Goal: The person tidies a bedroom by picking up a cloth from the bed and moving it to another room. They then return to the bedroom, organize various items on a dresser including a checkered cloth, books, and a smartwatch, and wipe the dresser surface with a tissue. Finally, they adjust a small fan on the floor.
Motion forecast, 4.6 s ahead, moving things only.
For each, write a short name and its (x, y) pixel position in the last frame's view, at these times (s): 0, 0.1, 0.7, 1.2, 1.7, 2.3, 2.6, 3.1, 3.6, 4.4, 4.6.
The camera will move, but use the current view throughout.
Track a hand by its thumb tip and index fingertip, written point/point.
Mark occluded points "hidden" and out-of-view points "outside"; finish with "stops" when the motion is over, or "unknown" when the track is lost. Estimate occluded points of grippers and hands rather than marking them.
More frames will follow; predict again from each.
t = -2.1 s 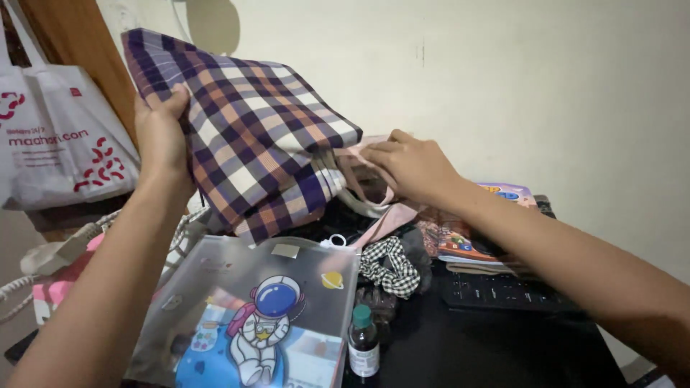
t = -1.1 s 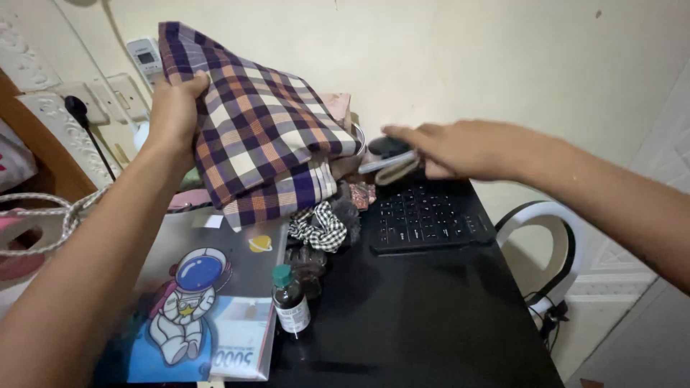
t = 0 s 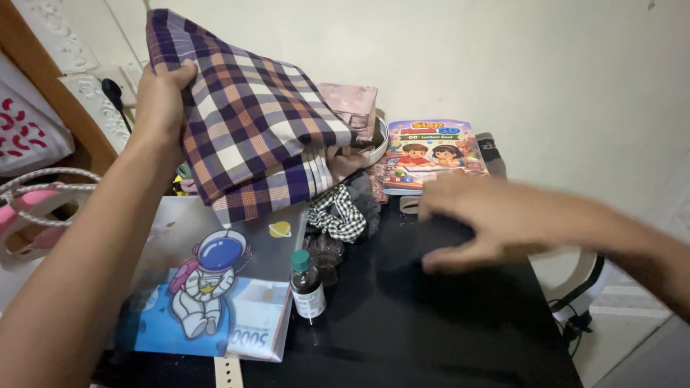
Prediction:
purple plaid cloth: (257, 124) (256, 125) (312, 135) (301, 135) (300, 134) (298, 132) (301, 132) (304, 125) (322, 82) (306, 95) (311, 96)
purple children's workbook: (433, 154) (433, 154) (433, 154) (422, 133) (434, 139) (442, 154) (432, 152) (429, 73) (474, 22) (431, 139) (436, 189)
black and beige fabric sleeve: (415, 204) (415, 204) (426, 201) (422, 184) (417, 166) (446, 202) (434, 194) (475, 98) (498, 76) (470, 192) (463, 244)
black keyboard: (432, 220) (432, 220) (444, 225) (455, 147) (470, 180) (510, 223) (485, 209) (485, 209) (485, 209) (485, 209) hidden
left hand: (186, 67)/(189, 63) (185, 67)/(188, 64) (270, 85)/(264, 78) (275, 105)/(253, 98) (276, 95)/(258, 100) (269, 95)/(255, 93) (269, 99)/(258, 98) (262, 89)/(258, 73) (270, 13)/outside (261, 38)/(255, 12) (264, 43)/(261, 18)
right hand: (429, 266)/(431, 223) (433, 308)/(429, 245) (473, 237)/(443, 189) (478, 134)/(460, 128) (466, 170)/(446, 161) (466, 220)/(454, 170) (469, 195)/(443, 165) (531, 80)/(516, 85) (580, 41)/(570, 47) (502, 171)/(471, 143) (487, 240)/(456, 208)

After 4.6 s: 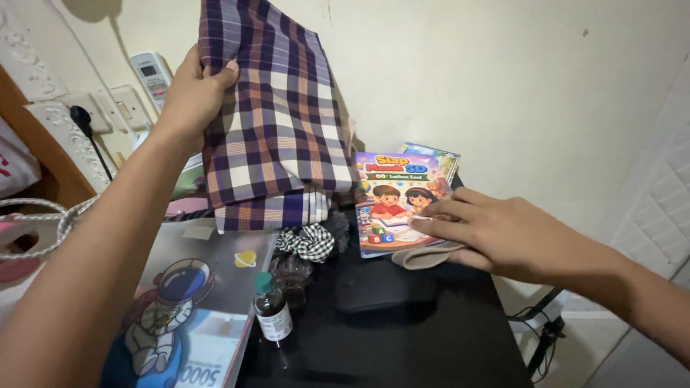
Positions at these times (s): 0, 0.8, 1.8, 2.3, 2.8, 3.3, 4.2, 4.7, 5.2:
purple plaid cloth: (275, 119) (274, 119) (262, 140) stops
purple children's workbook: (401, 203) (407, 195) (411, 204) (395, 188) (389, 182) (393, 170) (401, 143) (265, 68) (171, 99)
blue beach-picture booklet: (433, 160) (428, 135) (482, 133) (507, 151) (482, 163) (494, 150) hidden hidden hidden
black and beige fabric sleeve: (426, 255) (449, 244) (449, 244) (449, 244) (449, 244) (449, 244) (449, 244) (428, 213) (412, 192)
left hand: (229, 70)/(227, 47) (227, 70)/(218, 48) (439, 243)/(433, 185) (406, 207)/(410, 205) (377, 239)/(386, 202) (370, 197)/(372, 180) (388, 169)/(374, 178) (251, 101)/(241, 88) (137, 130)/(133, 129)
right hand: (448, 250)/(419, 221) (450, 133)/(456, 115) (519, 103)/(515, 102) (541, 124)/(531, 126) (511, 132)/(505, 136) (522, 124)/(513, 127) (467, 108)/(436, 120) (415, 174)/(422, 172) (413, 154)/(419, 146)

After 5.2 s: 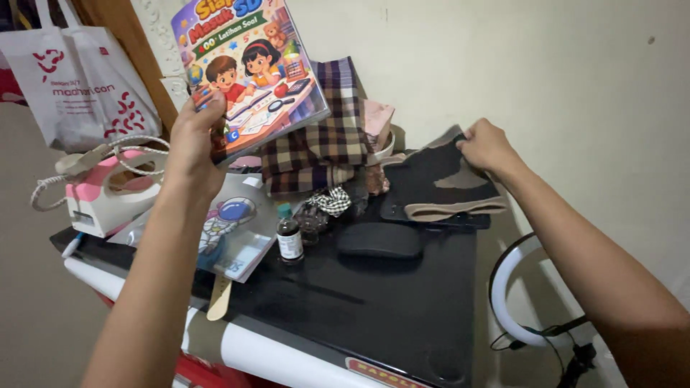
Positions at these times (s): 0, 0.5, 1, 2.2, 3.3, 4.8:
purple plaid cloth: (318, 145) (318, 145) (318, 145) (455, 182) (385, 191) (385, 191)
small pink handbag: (377, 127) (377, 127) (377, 127) (377, 127) (324, 122) (331, 123)
purple children's workbook: (250, 73) (257, 55) (231, 56) (244, 66) (222, 53) (231, 55)
black and beige fabric sleeve: (444, 181) (443, 177) (422, 174) hidden hidden hidden
translucent astronaut zip pouch: (232, 226) (232, 226) (232, 226) (232, 226) (232, 226) (414, 71)
left hand: (220, 89)/(219, 88) (226, 72)/(225, 70) (211, 83)/(206, 69) (219, 86)/(216, 69) (169, 52)/(167, 36) (186, 61)/(192, 48)
right hand: (455, 148)/(464, 141) (470, 154)/(481, 149) (335, 92)/(359, 86) (478, 134)/(493, 155) (331, 131)/(323, 131) (488, 30)/(484, 50)

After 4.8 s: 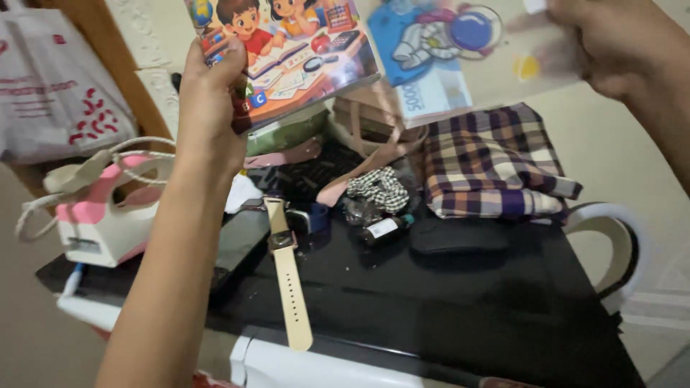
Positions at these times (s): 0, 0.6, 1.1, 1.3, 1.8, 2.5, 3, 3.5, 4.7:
small pink handbag: (372, 121) (372, 121) (372, 121) (372, 121) (391, 96) (386, 103) (386, 103) (386, 103) (362, 81)
purple children's workbook: (286, 38) (428, 41) (472, 126) (471, 134) (479, 134) (498, 128) (487, 127) (495, 132) (469, 146)
translucent astronaut zip pouch: (469, 54) (495, 154) (493, 180) stops
left hand: (235, 45)/(236, 30) (379, 56)/(380, 43) (439, 140)/(421, 122) (435, 142)/(419, 126) (401, 139)/(409, 117) (514, 149)/(520, 128) (528, 184)/(530, 160) (500, 136)/(507, 116) (317, 133)/(299, 99)
right hand: (559, 6)/(552, 28) (566, 161)/(556, 144) (496, 135)/(477, 97) (481, 157)/(465, 135) (483, 162)/(458, 137) (565, 153)/(553, 136) (570, 170)/(557, 165) (572, 145)/(559, 143) (380, 69)/(382, 68)

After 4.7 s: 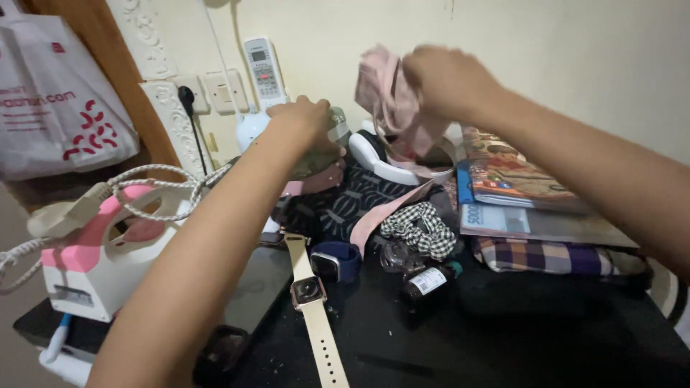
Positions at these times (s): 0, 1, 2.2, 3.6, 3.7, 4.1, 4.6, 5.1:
small pink handbag: (401, 102) (522, 129) (507, 135) stops
white headphones: (394, 160) (420, 94) (387, 116) (366, 121) stops
translucent hair claw clip: (400, 257) (400, 257) (400, 257) (398, 262) (393, 261) (372, 280) (394, 286) (391, 287)
black and white gingham scrunchie: (420, 228) (420, 228) (420, 228) (420, 228) (420, 228) (420, 228) (407, 221) (399, 180)
black patterned cloth: (345, 205) (345, 205) (345, 205) (345, 205) (345, 205) (345, 205) (345, 205) (365, 186)
left hand: (342, 154)/(322, 116) (393, 109)/(399, 100) (407, 125)/(383, 98) (395, 292)/(400, 244) (387, 290)/(398, 248) (349, 301)/(372, 271) (366, 298)/(392, 256) (326, 264)/(366, 219)
right hand: (418, 89)/(419, 88) (583, 128)/(555, 90) (544, 97)/(528, 88) (453, 295)/(433, 267) (451, 288)/(435, 251) (429, 254)/(400, 231) (411, 221)/(410, 220) (416, 220)/(415, 198)

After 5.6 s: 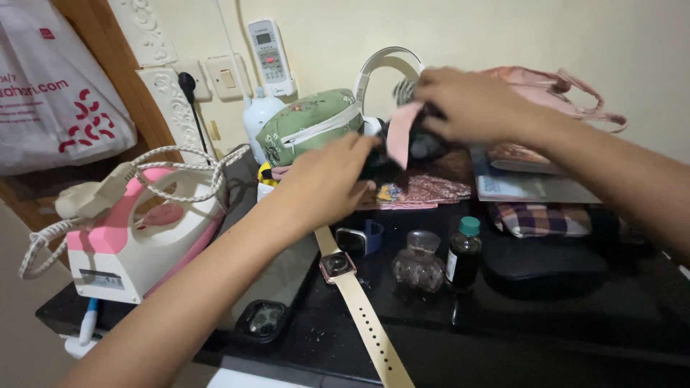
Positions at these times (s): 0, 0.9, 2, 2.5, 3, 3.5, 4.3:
white headphones: (386, 88) (386, 88) (398, 57) (398, 70) (385, 129) stops
black and white gingham scrunchie: (405, 93) (432, 112) (439, 12) (444, 37) (436, 56) hidden hidden
black patterned cloth: (399, 151) (414, 176) (425, 164) (422, 164) (401, 175) (349, 178) (349, 178)
white tissue: (271, 199) (271, 199) (271, 199) (271, 199) (271, 199) (271, 199) (274, 158)
left hand: (367, 188)/(370, 146) (412, 212)/(391, 173) (382, 129)/(378, 116) (399, 158)/(391, 164) (388, 182)/(400, 178) (332, 172)/(358, 157) (255, 161)/(256, 151)
right hand: (429, 128)/(421, 113) (439, 99)/(445, 124) (432, 34)/(447, 50) (447, 48)/(447, 63) (440, 88)/(445, 77) (442, 113)/(422, 119) (318, 148)/(316, 149)

